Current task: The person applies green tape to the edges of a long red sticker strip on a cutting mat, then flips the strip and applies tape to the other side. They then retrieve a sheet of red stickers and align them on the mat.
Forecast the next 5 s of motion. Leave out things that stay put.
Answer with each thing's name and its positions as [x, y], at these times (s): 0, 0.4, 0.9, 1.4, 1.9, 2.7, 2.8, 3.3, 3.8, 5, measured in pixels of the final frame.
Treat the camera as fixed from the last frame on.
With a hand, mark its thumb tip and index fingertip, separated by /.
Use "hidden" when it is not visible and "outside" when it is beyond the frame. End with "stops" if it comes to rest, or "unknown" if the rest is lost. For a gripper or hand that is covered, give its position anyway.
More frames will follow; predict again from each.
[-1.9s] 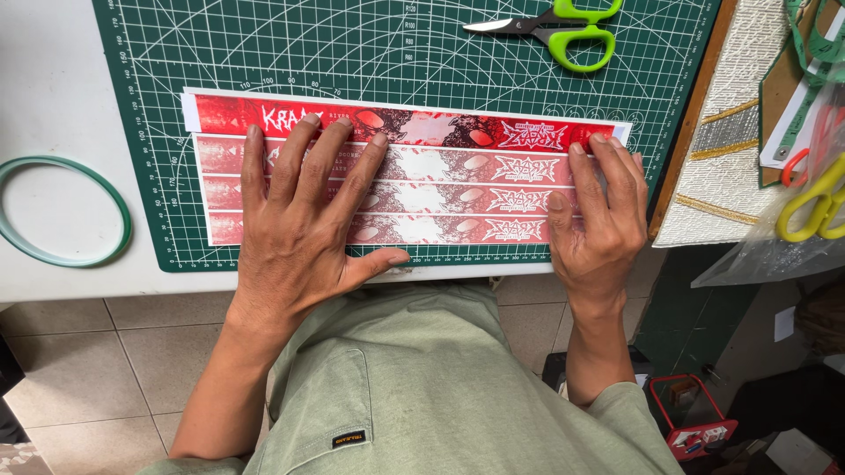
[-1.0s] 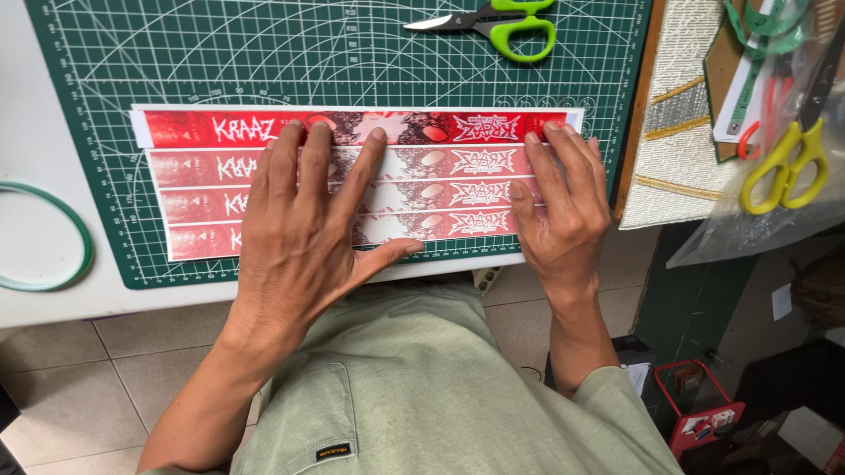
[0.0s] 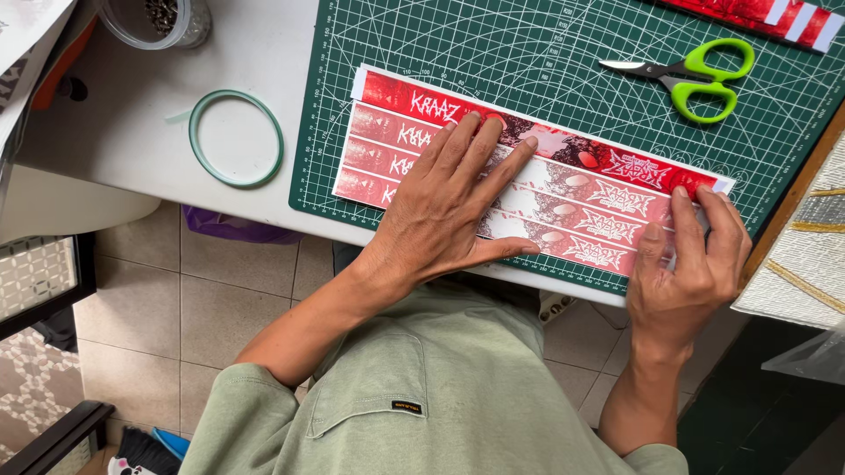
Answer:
left hand: [539, 256]/[532, 142] [539, 257]/[533, 140] [519, 242]/[491, 127] [441, 205]/[403, 105] [424, 200]/[383, 99] [423, 189]/[384, 103] [427, 189]/[388, 101] [422, 186]/[387, 101] [403, 188]/[385, 100] [371, 194]/[366, 95]
right hand: [649, 220]/[678, 196] [651, 224]/[675, 199] [657, 223]/[677, 197] [671, 212]/[685, 196] [691, 209]/[696, 197] [694, 217]/[705, 196] [694, 218]/[708, 195] [698, 216]/[713, 201] stops

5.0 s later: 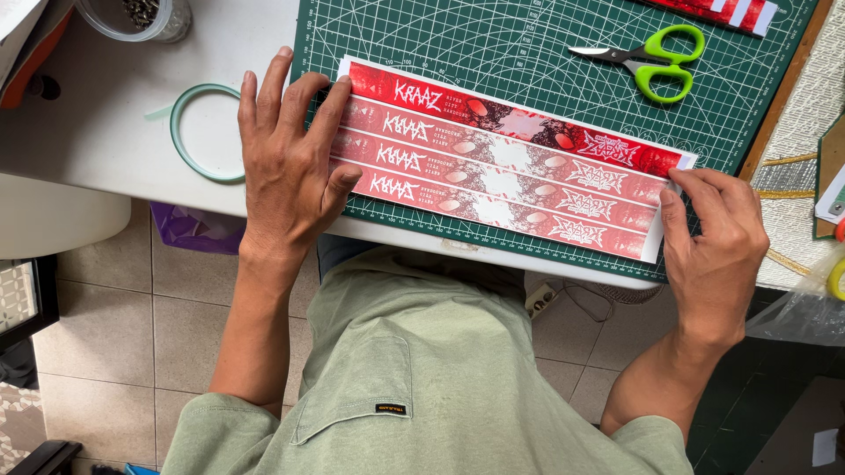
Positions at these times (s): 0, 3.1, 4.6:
red KRAAZ printed strip: hidden [531, 71] [497, 157]
left hand: [362, 175]/[350, 85] outside [358, 112]/[362, 103]
right hand: [669, 193]/[676, 180] [602, 180]/[581, 139] [657, 199]/[675, 186]

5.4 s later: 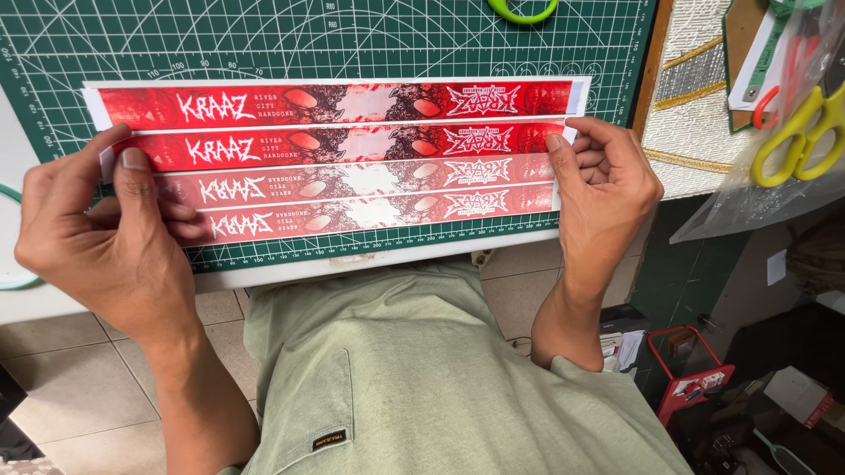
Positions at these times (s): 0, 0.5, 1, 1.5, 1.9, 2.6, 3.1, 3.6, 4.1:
left hand: [127, 143]/[134, 130] [129, 144]/[134, 132] [127, 144]/[132, 131] [129, 144]/[133, 131] [129, 146]/[134, 131] [133, 157]/[104, 123] [125, 152]/[84, 123] [133, 152]/[88, 121] [127, 150]/[92, 133]
right hand: [549, 136]/[571, 120] [552, 133]/[576, 117] [552, 132]/[578, 117] [553, 131]/[582, 113] [550, 131]/[575, 119] [562, 146]/[562, 129] stops

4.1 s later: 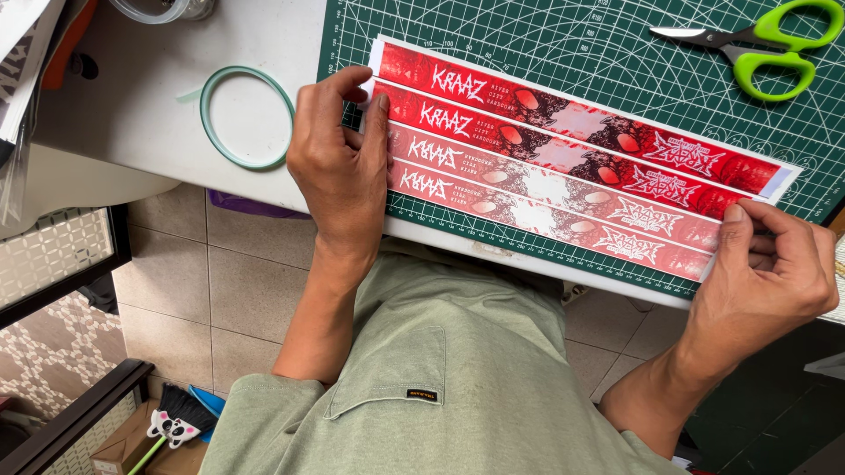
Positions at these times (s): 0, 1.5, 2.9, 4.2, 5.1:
left hand: [382, 94]/[369, 73] [546, 294]/[556, 166] [565, 291]/[554, 162] [557, 283]/[538, 157] [469, 264]/[479, 135]
right hand: [738, 222]/[746, 211] [733, 211]/[742, 208] [738, 212]/[749, 203] [670, 220]/[679, 198] [662, 221]/[684, 198]

